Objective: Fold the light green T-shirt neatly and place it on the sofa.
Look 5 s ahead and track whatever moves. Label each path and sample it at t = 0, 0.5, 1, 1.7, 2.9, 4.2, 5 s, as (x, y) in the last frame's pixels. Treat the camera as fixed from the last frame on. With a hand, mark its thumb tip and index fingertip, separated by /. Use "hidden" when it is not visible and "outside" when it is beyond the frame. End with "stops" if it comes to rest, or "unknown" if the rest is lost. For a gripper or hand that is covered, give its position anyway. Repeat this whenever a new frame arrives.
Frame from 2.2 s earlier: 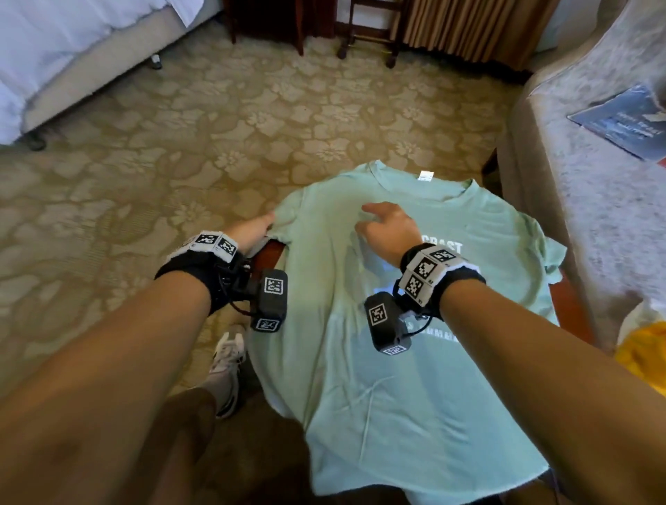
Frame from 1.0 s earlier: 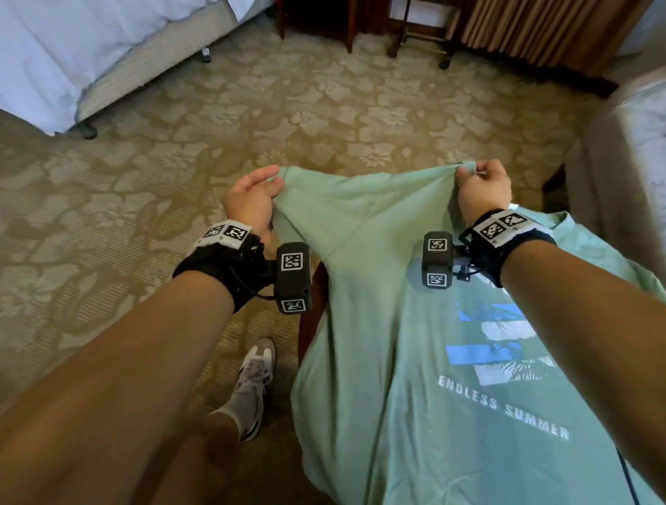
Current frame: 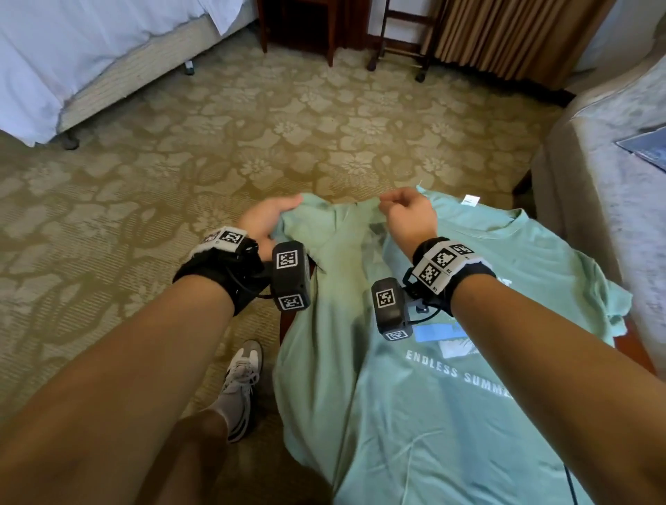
light green T-shirt: (442, 344) (462, 371) (452, 367) (457, 361) (496, 404) (475, 403) (485, 434)
left hand: (305, 202)/(315, 209) (461, 213)/(451, 213) (391, 235)/(394, 218) (417, 180)/(418, 181) (326, 445)/(304, 428) (331, 407)/(287, 390) (330, 441)/(308, 433)
right hand: (387, 205)/(380, 201) (493, 215)/(469, 246) (485, 270)/(474, 271) (475, 254)/(480, 246) (406, 415)/(401, 377) (636, 488)/(628, 495) (537, 426)/(529, 421)

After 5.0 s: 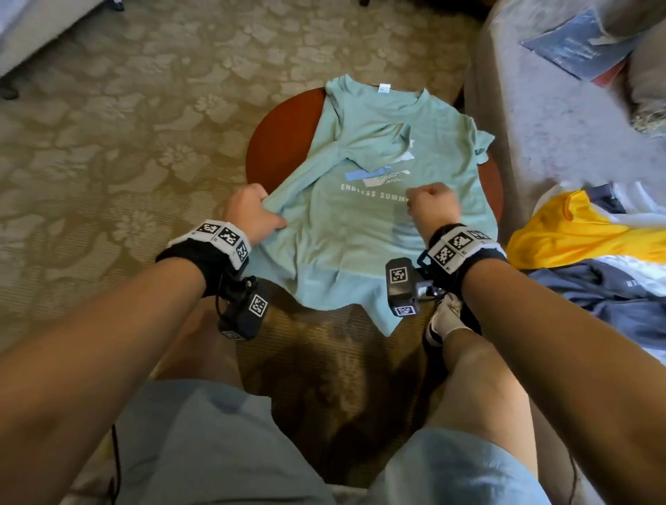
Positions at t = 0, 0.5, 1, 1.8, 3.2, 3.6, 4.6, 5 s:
light green T-shirt: (377, 198) (386, 189) (393, 196) (396, 192) (383, 199) (386, 208) (370, 205) (373, 202)
left hand: (286, 222)/(270, 210) (298, 237)/(292, 218) (288, 282)/(282, 279) (322, 271)/(304, 250) (395, 119)/(370, 132) (431, 103)/(418, 124) (388, 97)/(395, 94) (435, 88)/(406, 108)
right hand: (409, 194)/(408, 197) (294, 178)/(292, 182) (338, 179)/(328, 161) (344, 214)/(352, 213) (470, 138)/(479, 155) (493, 112)/(492, 119) (428, 130)/(422, 139) (430, 121)/(413, 138)

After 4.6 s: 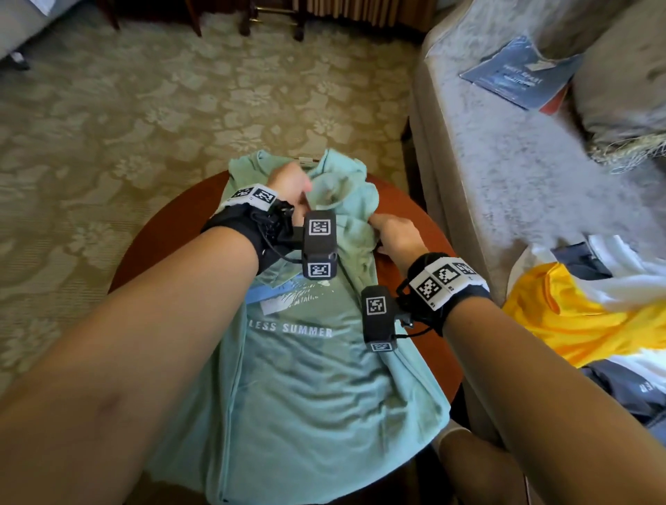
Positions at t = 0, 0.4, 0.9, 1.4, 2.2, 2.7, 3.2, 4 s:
light green T-shirt: (302, 328) (302, 332) (302, 331) (299, 330) (304, 325) (318, 320) (297, 345) (295, 381)
left hand: (304, 185)/(314, 180) (360, 177)/(333, 191) (301, 218)/(298, 210) (308, 196)/(323, 194) (308, 204)/(299, 194) (323, 271)/(315, 250) (360, 387)/(366, 380) (393, 387)/(365, 363)
right hand: (363, 222)/(359, 227) (361, 216)/(343, 241) (353, 251)/(351, 254) (373, 193)/(377, 180) (374, 168)/(379, 173) (453, 301)/(440, 296) (435, 450)/(427, 451) outside

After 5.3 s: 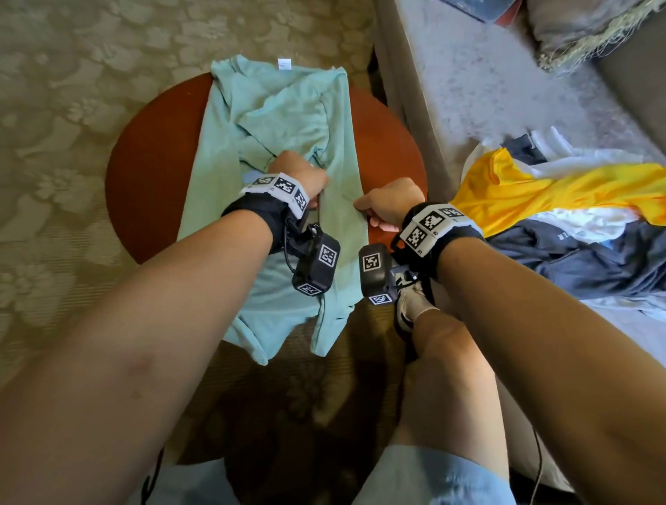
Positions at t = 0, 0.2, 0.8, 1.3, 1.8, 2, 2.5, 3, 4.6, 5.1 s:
light green T-shirt: (281, 203) (291, 203) (283, 200) (285, 208) (291, 223) (291, 204) (284, 188) (280, 223) (284, 243) (291, 280)
left hand: (325, 181)/(318, 184) (310, 173)/(303, 184) (298, 143)/(307, 142) (217, 113)/(210, 112) (238, 68)/(210, 75) (228, 57)/(216, 52) (205, 73)/(187, 49) (179, 191)/(206, 183) (221, 312)/(211, 304) (214, 281)/(210, 278)
right hand: (359, 205)/(367, 212) (365, 203)/(369, 209) (345, 178)/(336, 167) (348, 113)/(351, 121) (326, 76)/(329, 81) (329, 55)/(331, 55) (354, 58)/(353, 53) (367, 198)/(362, 192) (358, 304)/(361, 297) (388, 274)/(398, 277)

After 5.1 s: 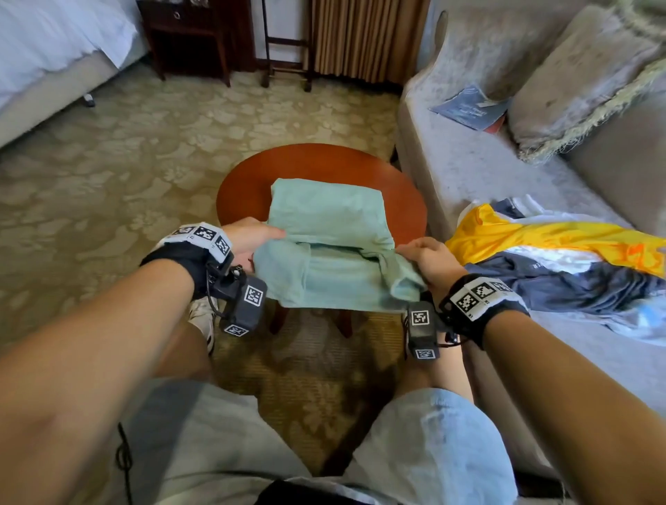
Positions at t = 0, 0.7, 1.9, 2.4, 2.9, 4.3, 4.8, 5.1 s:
light green T-shirt: (333, 245) (329, 214) (332, 217) (332, 219) (330, 217) (333, 216) (330, 213) (326, 214)
left hand: (289, 237)/(283, 242) (270, 194)/(280, 180) (291, 185)/(284, 197) (292, 172)/(291, 185) (286, 157)/(278, 182) (307, 189)/(295, 185) (300, 167)/(293, 157) (320, 203)/(312, 181)
right hand: (394, 248)/(400, 249) (394, 211)/(381, 196) (379, 198)/(374, 195) (378, 187)/(372, 199) (377, 189)/(379, 197) (376, 182)/(375, 196) (377, 173)/(385, 168) (330, 203)/(332, 187)

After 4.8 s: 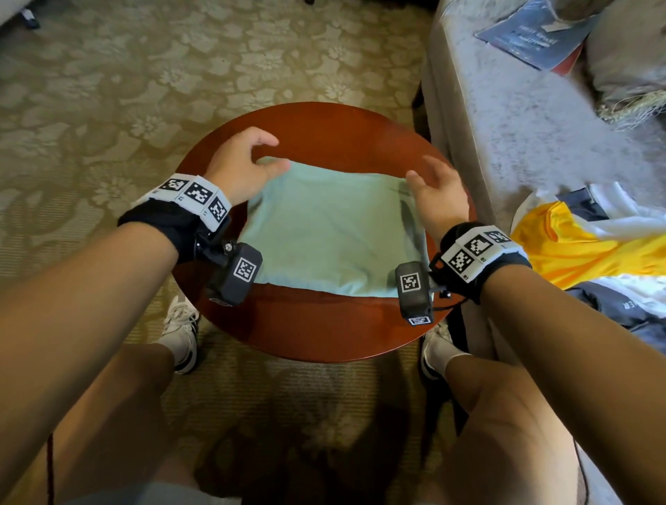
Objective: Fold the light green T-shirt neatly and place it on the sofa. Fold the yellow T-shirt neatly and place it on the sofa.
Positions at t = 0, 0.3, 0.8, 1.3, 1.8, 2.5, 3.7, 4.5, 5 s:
light green T-shirt: (335, 231) (329, 231) (325, 225) (333, 251) (347, 244) (457, 275) outside outside outside
left hand: (288, 160)/(277, 141) (319, 217)/(308, 176) (240, 184)/(206, 183) (315, 229)/(274, 235) (304, 218)/(271, 171) (374, 176)/(385, 183) outside outside outside
right hand: (411, 169)/(422, 156) (335, 218)/(338, 187) (329, 206)/(366, 175) (361, 244)/(383, 252) (407, 239)/(404, 181) (556, 233)/(521, 244) outside outside outside

